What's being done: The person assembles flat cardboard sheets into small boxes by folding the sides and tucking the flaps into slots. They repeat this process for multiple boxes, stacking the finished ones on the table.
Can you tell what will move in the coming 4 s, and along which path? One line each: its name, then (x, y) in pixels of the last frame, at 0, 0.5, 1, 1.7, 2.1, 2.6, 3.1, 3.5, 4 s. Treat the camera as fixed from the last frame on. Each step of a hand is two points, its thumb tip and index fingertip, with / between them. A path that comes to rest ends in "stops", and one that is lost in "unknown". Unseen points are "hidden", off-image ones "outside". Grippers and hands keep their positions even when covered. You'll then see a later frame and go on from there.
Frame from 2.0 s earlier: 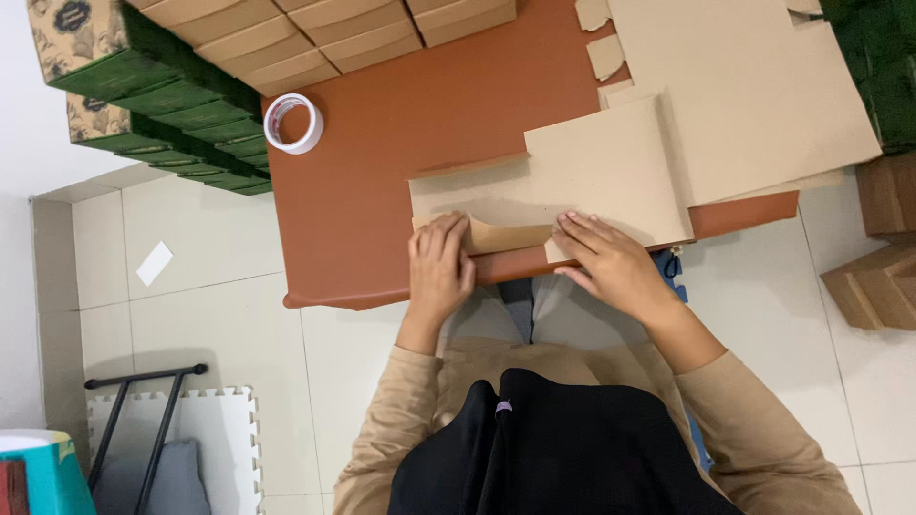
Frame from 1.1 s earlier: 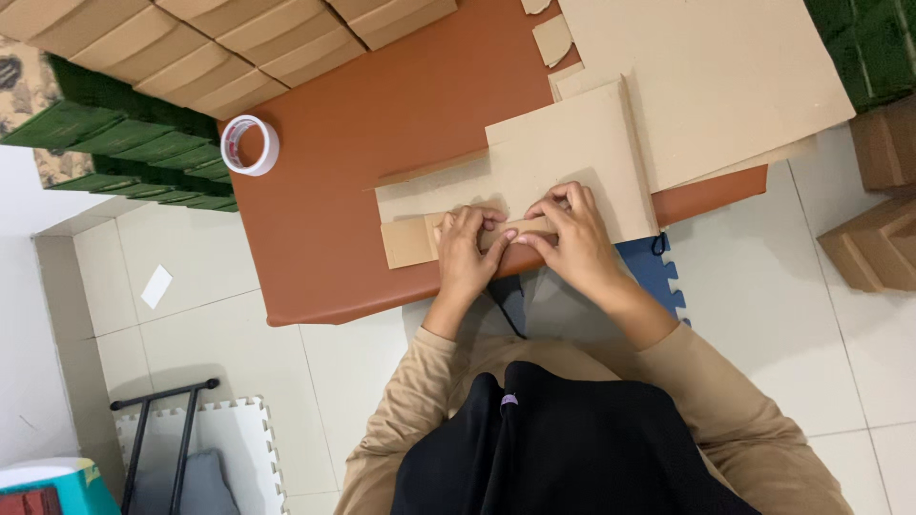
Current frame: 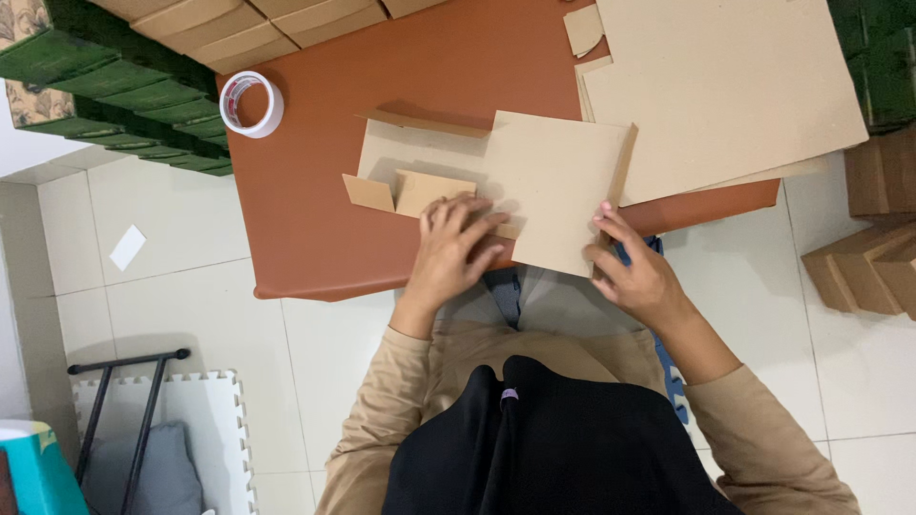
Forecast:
brown cardboard box blank: (501, 183) (452, 192) (448, 192) (445, 187) (444, 186) (443, 193) (450, 196) (450, 193) (515, 298)
left hand: (498, 249)/(501, 221) (464, 262)/(463, 259) (487, 251)/(479, 246) (483, 237)/(474, 235) (478, 248)/(476, 234) (523, 262)/(529, 240) (554, 257)/(544, 246) (555, 256)/(561, 229) (484, 422)/(512, 409)
right hand: (589, 264)/(587, 247) (540, 268)/(553, 247) (541, 239)/(542, 236) (508, 269)/(492, 249) (564, 260)/(540, 236) (566, 257)/(564, 249) (571, 240)/(582, 214) (577, 243)/(582, 217) (556, 227)/(538, 192)

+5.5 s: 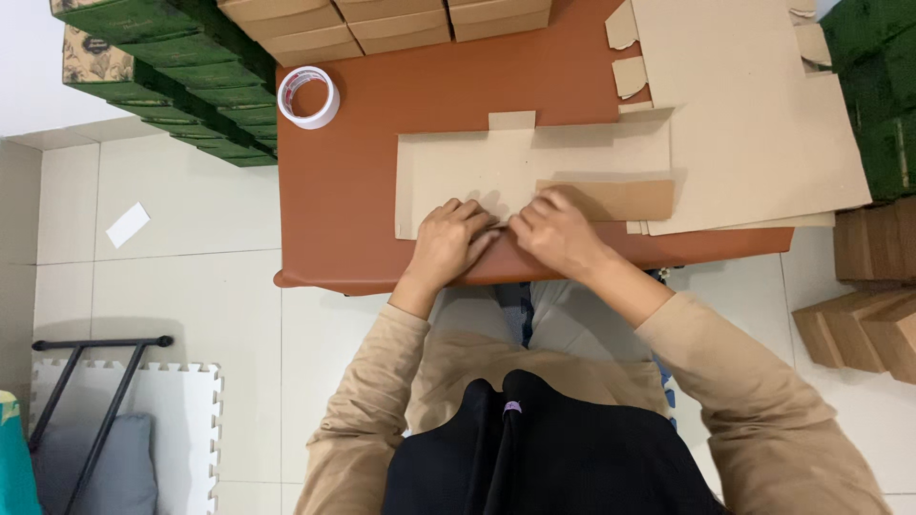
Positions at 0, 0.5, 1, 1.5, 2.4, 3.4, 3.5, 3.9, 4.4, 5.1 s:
left hand: (494, 238)/(493, 222) (489, 211)/(487, 204) (487, 209)/(488, 202) (426, 244)/(423, 213) (425, 226)/(421, 212) (402, 252)/(401, 229) (400, 250)/(401, 234) (401, 226)/(390, 226) (397, 226)/(390, 219) (588, 213)/(593, 199)
right hand: (519, 228)/(519, 220) (524, 231)/(520, 220) (534, 237)/(528, 227) (484, 245)/(483, 221) (477, 222)/(473, 219) (416, 251)/(420, 236) (414, 249)/(418, 240) (411, 231)/(412, 214) (408, 227)/(408, 198) (654, 215)/(662, 209)

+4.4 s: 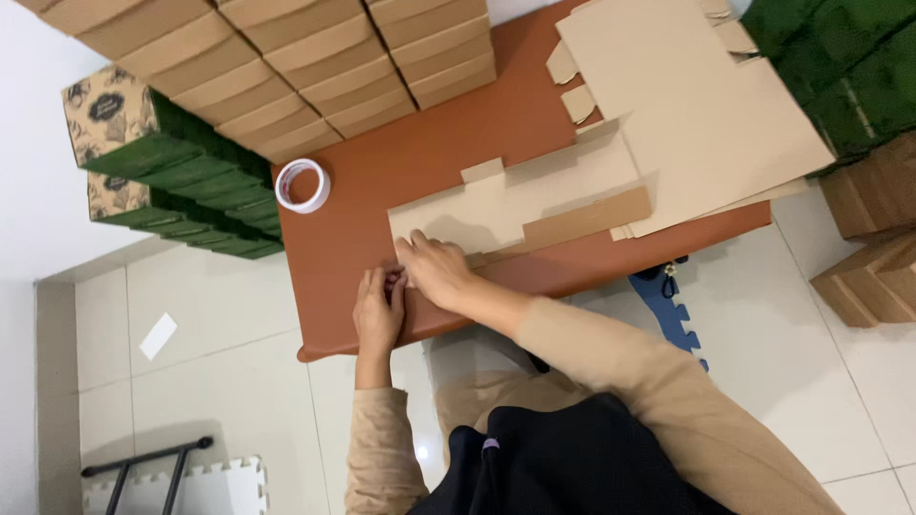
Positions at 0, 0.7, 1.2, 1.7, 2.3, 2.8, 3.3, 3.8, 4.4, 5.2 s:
brown cardboard box blank: (515, 212) (516, 213) (508, 217) (514, 210) (496, 222) (488, 224) (480, 224) (498, 218) (490, 202) (493, 201)
left hand: (403, 281)/(395, 276) (573, 230)/(575, 216) (578, 245)/(578, 240) (588, 251)/(584, 261) (570, 274)/(566, 285) (565, 272)/(558, 287) (573, 274)/(568, 267) (527, 294)/(537, 296) (510, 289)/(502, 277) (506, 279)/(507, 274)
right hand: (412, 280)/(407, 253) (637, 218)/(643, 211) (611, 231)/(602, 227) (611, 232)/(597, 231) (583, 250)/(578, 252) (581, 256)/(573, 261) (581, 258)/(581, 264) (618, 195)/(572, 190) (530, 296)/(531, 295) (543, 285)/(532, 289)

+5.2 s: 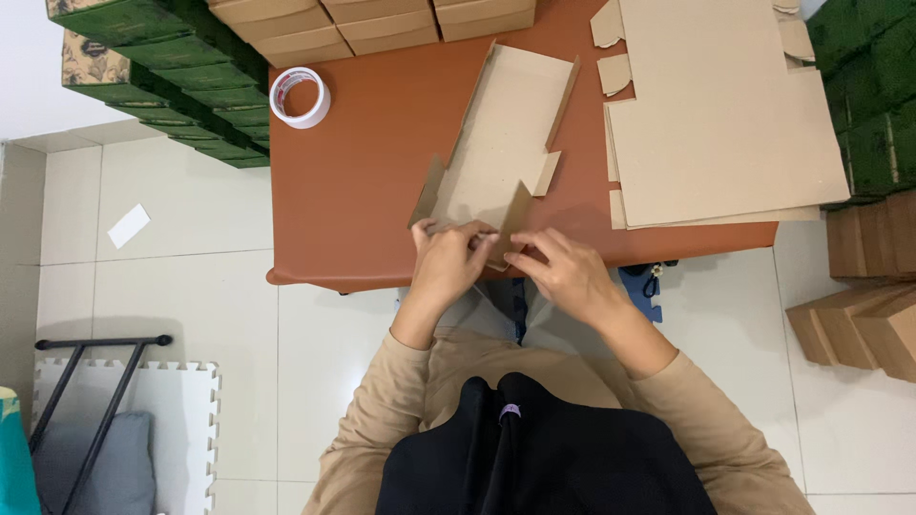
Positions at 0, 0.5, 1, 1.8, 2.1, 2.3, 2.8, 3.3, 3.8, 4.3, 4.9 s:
left hand: (490, 243)/(492, 238) (506, 266)/(493, 268) (484, 252)/(477, 260) (475, 252)/(466, 254) (471, 249)/(464, 252) (472, 247)/(467, 252) (468, 244)/(470, 250) (464, 244)/(463, 252) (463, 242)/(459, 257) (461, 243)/(467, 250) (459, 256)/(454, 228)
right hand: (526, 256)/(513, 258) (539, 258)/(526, 240) (537, 261)/(531, 264) (481, 265)/(490, 274) (478, 260)/(489, 274) (478, 259)/(488, 274) (476, 264)/(486, 273) (474, 268)/(486, 276) (476, 264)/(488, 276) (473, 264)/(484, 272) (478, 245)/(473, 244)

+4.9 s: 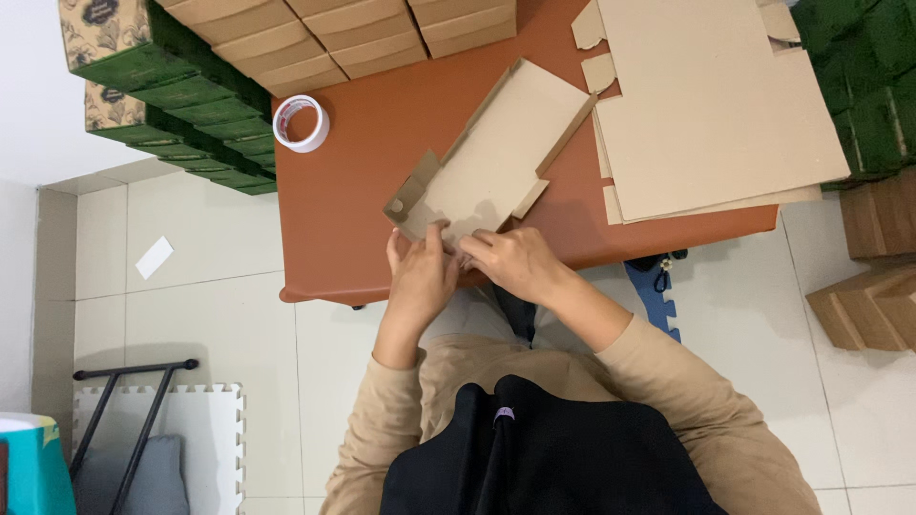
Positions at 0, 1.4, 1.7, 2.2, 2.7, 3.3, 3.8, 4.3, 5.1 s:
brown cardboard box blank: (490, 166) (472, 167) (467, 182) (465, 195) (466, 203) (461, 208) (473, 206) (470, 207) (460, 163)
left hand: (456, 263)/(450, 235) (475, 249)/(478, 249) (471, 251)/(473, 249) (463, 250)/(463, 251) (452, 256)/(447, 273) (446, 257)/(443, 279) (452, 259)/(447, 260) (459, 261)/(449, 265) (433, 258)/(438, 247)
right hand: (474, 250)/(469, 250) (479, 231)/(473, 230) (494, 227)/(477, 203) (484, 237)/(478, 235) (456, 249)/(454, 249) (453, 247)/(452, 256) (480, 247)/(479, 253) (465, 245)/(465, 255) (511, 199)/(507, 200)

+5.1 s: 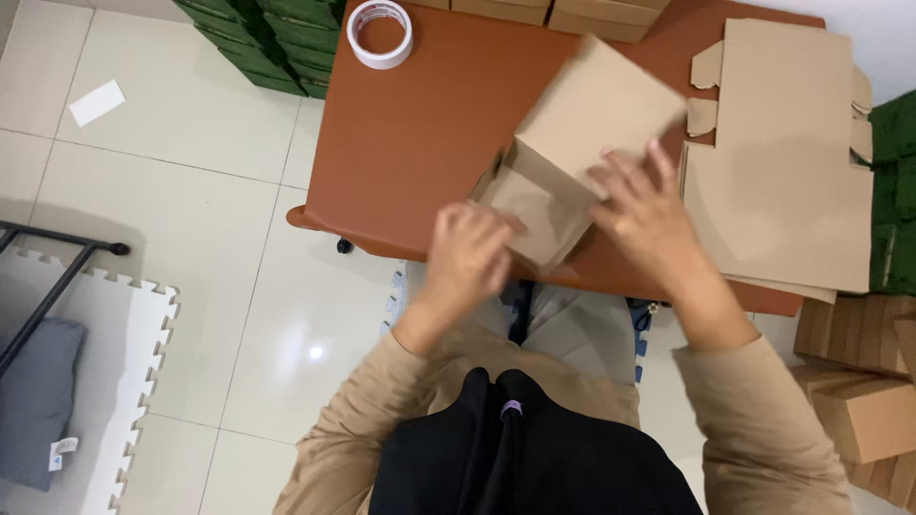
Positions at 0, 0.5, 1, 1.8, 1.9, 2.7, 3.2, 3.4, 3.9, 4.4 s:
brown cardboard box blank: (567, 160) (569, 151) (544, 165) (555, 171) (555, 171) (551, 175) (557, 171) (556, 170) (543, 172) (527, 178)
left hand: (503, 245)/(516, 237) (493, 184)/(484, 172) (511, 226)/(523, 200) (547, 231)/(546, 230) (545, 230)/(544, 227) (542, 228)/(541, 223) (543, 220)/(540, 213) (542, 218)/(538, 212) (540, 225)/(535, 221) (531, 237)/(551, 226)
right hand: (595, 214)/(589, 213) (533, 254)/(524, 250) (591, 251)/(578, 226) (549, 248)/(549, 259) (548, 249)/(551, 262) (552, 244)/(557, 262) (560, 240)/(559, 260) (559, 237)/(558, 256) (555, 238)/(557, 245) (538, 225)/(537, 215)

